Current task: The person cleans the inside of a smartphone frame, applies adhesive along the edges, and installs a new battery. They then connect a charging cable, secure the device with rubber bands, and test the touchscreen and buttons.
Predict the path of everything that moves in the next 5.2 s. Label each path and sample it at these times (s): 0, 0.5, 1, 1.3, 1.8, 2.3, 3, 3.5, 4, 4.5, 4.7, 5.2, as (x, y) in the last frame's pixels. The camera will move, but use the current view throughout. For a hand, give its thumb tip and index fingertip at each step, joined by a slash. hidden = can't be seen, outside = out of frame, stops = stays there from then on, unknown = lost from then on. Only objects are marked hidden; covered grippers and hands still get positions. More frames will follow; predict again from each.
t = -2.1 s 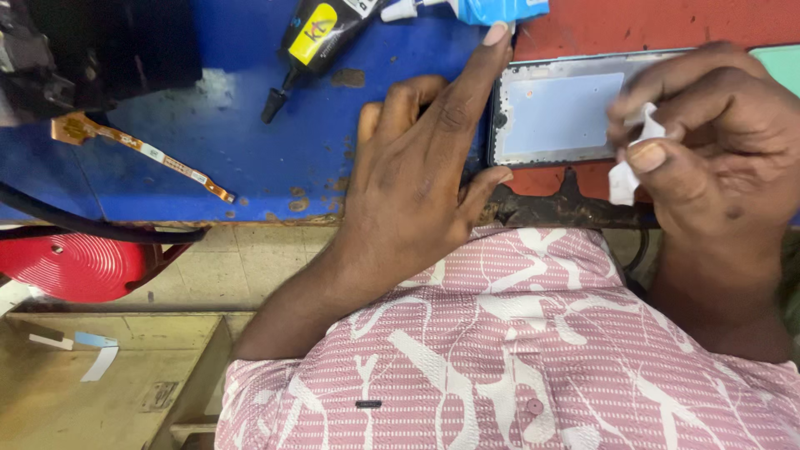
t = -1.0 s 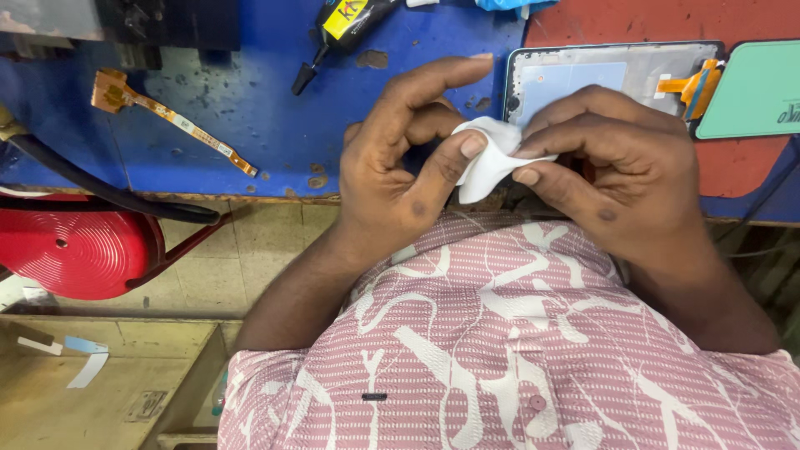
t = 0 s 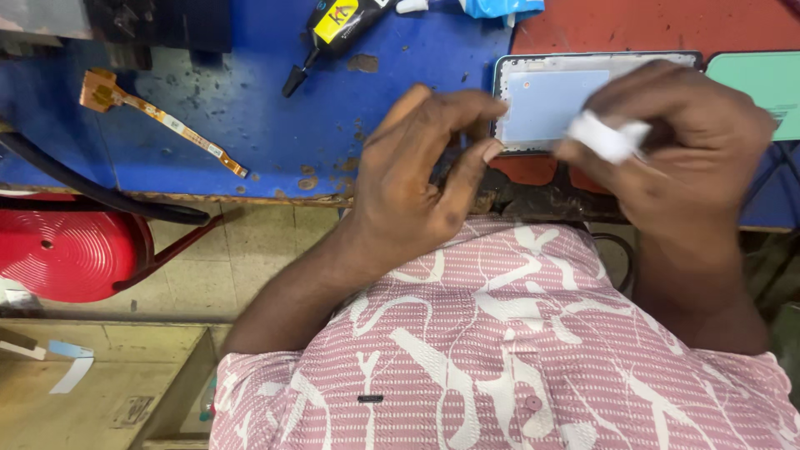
white cleaning cloth: (608, 136) (504, 122) (507, 126) (506, 125) (508, 119) (505, 117) (510, 113) (504, 117) (507, 114) (503, 117) (504, 118) (510, 115)
left hand: (489, 150)/(484, 110) (492, 155)/(505, 44) (491, 155)/(505, 40) (492, 155)/(508, 37) (493, 157)/(507, 40) (497, 151)/(509, 32) (497, 151)/(511, 32) (501, 153)/(510, 32) (498, 154)/(511, 37) stops
right hand: (554, 147)/(587, 132) (516, 132)/(512, 105) (523, 126)/(514, 99) (520, 128)/(511, 94) (524, 123)/(515, 91) (519, 120)/(513, 88) (524, 115)/(518, 85) (524, 132)/(517, 96) (521, 120)/(513, 90) (524, 127)/(515, 96) (524, 128)/(516, 96) (526, 114)/(514, 86)

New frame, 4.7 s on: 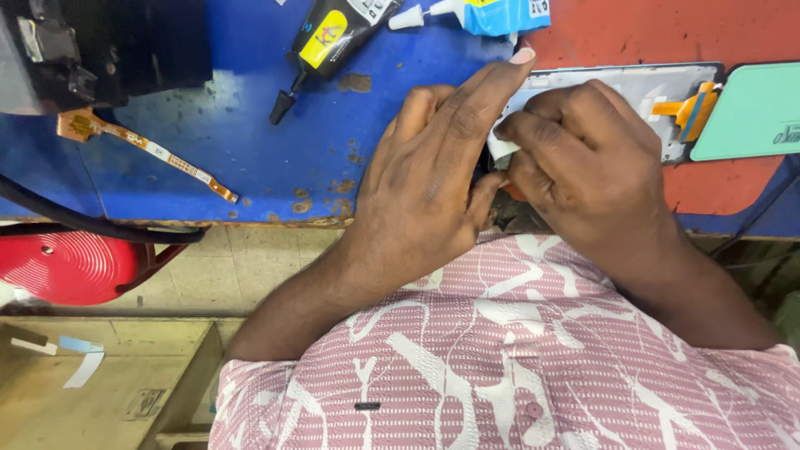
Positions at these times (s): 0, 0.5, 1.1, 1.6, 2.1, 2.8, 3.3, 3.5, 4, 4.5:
white cleaning cloth: (501, 144) (506, 142) (729, 179) (686, 161) (530, 137) (522, 162) (527, 149) hidden hidden hidden
black glue tube cap: (281, 108) (281, 108) (281, 108) (281, 108) (281, 108) (281, 108) (281, 108) (281, 108) (281, 108) (356, 157)
brown wooden drawer: hidden hidden hidden hidden (464, 108) (459, 136) (460, 167) (461, 166) hidden hidden
left hand: (497, 180)/(505, 70) (496, 181)/(504, 74) (455, 140)/(475, 121) (426, 189)/(428, 171) (485, 136)/(499, 121) (471, 155)/(479, 151) (472, 192)/(474, 155) (470, 194)/(470, 158) (473, 155)/(458, 124) (350, 127)/(306, 94)
right hand: (522, 153)/(512, 124) (524, 141)/(510, 117) (682, 172)/(694, 164) (680, 160)/(693, 147) (550, 147)/(548, 148) (536, 174)/(544, 174) (547, 195)/(577, 166) (578, 180)/(595, 150) (605, 204)/(618, 180) (666, 241)/(673, 223)

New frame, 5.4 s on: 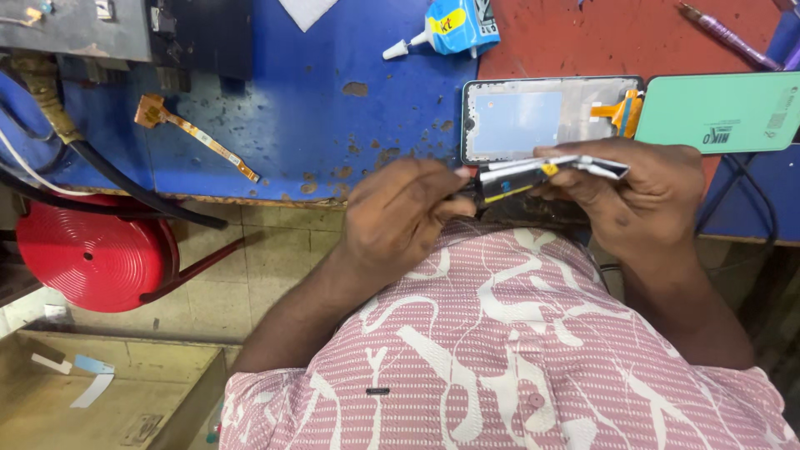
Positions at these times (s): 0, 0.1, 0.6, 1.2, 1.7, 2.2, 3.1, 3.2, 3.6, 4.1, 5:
black glue tube with yellow label: (544, 175) (544, 178) (645, 110) (547, 113) (543, 115) (544, 116) (561, 116) (563, 115) (560, 116) (573, 114) (592, 119)
left hand: (480, 201)/(466, 172) (479, 197)/(465, 178) (364, 135)/(372, 130) (508, 177)/(512, 124) (506, 169)/(509, 119) stops
right hand: (557, 166)/(551, 145) (552, 187)/(547, 142) (638, 111)/(644, 79) (562, 123)/(559, 92) (560, 125)/(558, 96) (558, 128)/(562, 96) (567, 125)/(578, 97) (573, 126)/(578, 99) (567, 126)/(576, 93) (580, 124)/(589, 97) (596, 130)/(607, 103)

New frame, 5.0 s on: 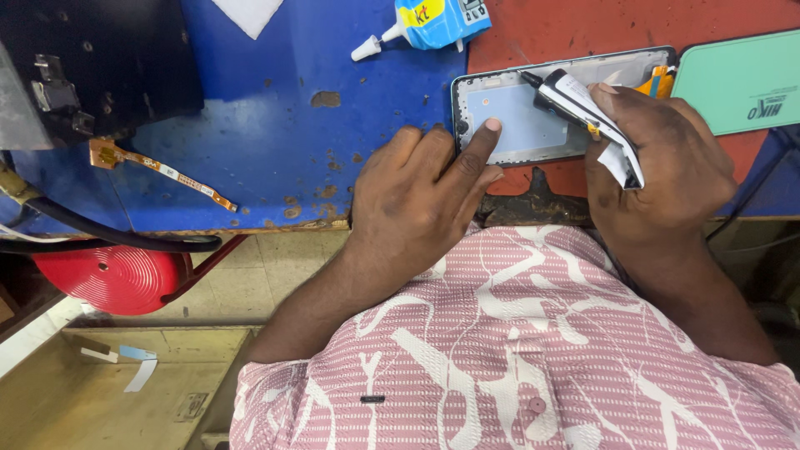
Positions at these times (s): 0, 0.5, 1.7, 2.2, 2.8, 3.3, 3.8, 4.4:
black glue tube with yellow label: (590, 120) (597, 118) (626, 117) (636, 117) (642, 115) (657, 115) (654, 117) (666, 114)
right hand: (596, 128)/(607, 100) (601, 126)/(618, 99) (641, 122)/(649, 97) (649, 127)/(659, 98) (654, 128)/(664, 104) (670, 123)/(680, 97) (666, 125)/(677, 99) (689, 140)/(692, 106)

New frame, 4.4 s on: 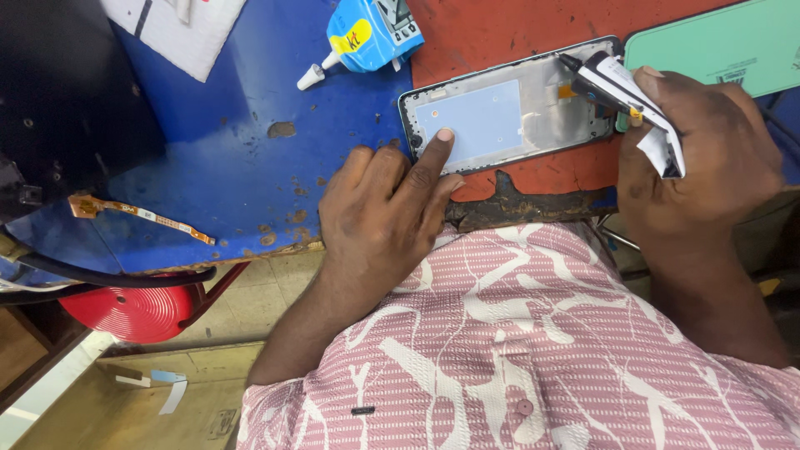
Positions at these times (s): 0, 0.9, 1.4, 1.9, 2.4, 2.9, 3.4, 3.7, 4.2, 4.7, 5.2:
black glue tube with yellow label: (631, 104) (667, 95) (666, 98) (654, 108) (525, 127) (486, 129) (490, 132) (491, 130) (491, 141) (493, 149) (496, 159)
left hand: (458, 182)/(445, 133) (456, 182)/(447, 133) (456, 180)/(448, 133) (456, 186)/(446, 135) (443, 191)/(416, 152) (433, 187)/(399, 142) stops
right hand: (659, 127)/(655, 94) (686, 120)/(695, 95) (693, 146)/(696, 104) (653, 139)/(688, 100) (538, 130)/(537, 105) (510, 139)/(493, 112) (518, 138)/(497, 111) (516, 138)/(496, 111) (517, 148)/(496, 122) (509, 153)/(494, 129) (507, 160)/(491, 131)

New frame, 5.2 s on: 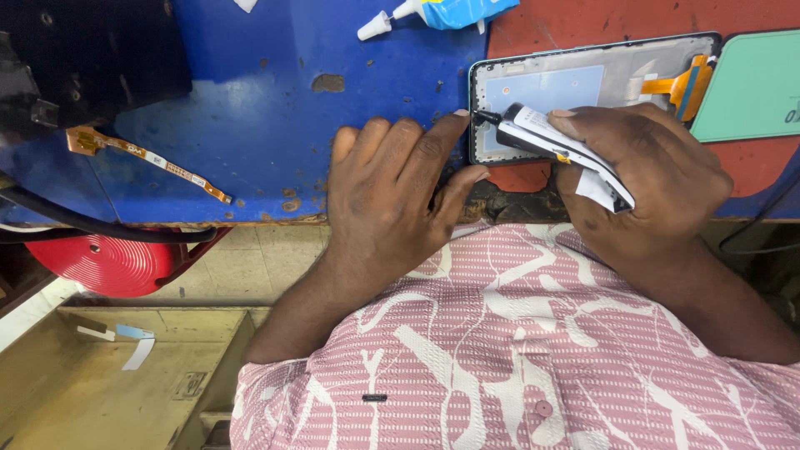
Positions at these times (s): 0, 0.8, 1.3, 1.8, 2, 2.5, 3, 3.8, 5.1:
black glue tube with yellow label: (560, 148) (568, 154) (560, 163) (557, 164) (556, 166) (553, 174) (551, 184) (556, 190) (559, 182)
left hand: (487, 171)/(457, 115) (482, 172)/(456, 117) (484, 172)/(454, 116) (485, 172)/(456, 117) (485, 171)/(456, 115) (483, 172)/(454, 116) (477, 174)/(452, 114) (468, 170)/(451, 113) (462, 172)/(450, 126)
right hand: (567, 151)/(567, 116) (574, 161)/(577, 125) (559, 182)/(569, 135) (564, 174)/(562, 131) (552, 189)/(565, 137) (550, 190)/(558, 140) (535, 227)/(557, 154) (559, 220)/(554, 161) (566, 202)/(550, 152)

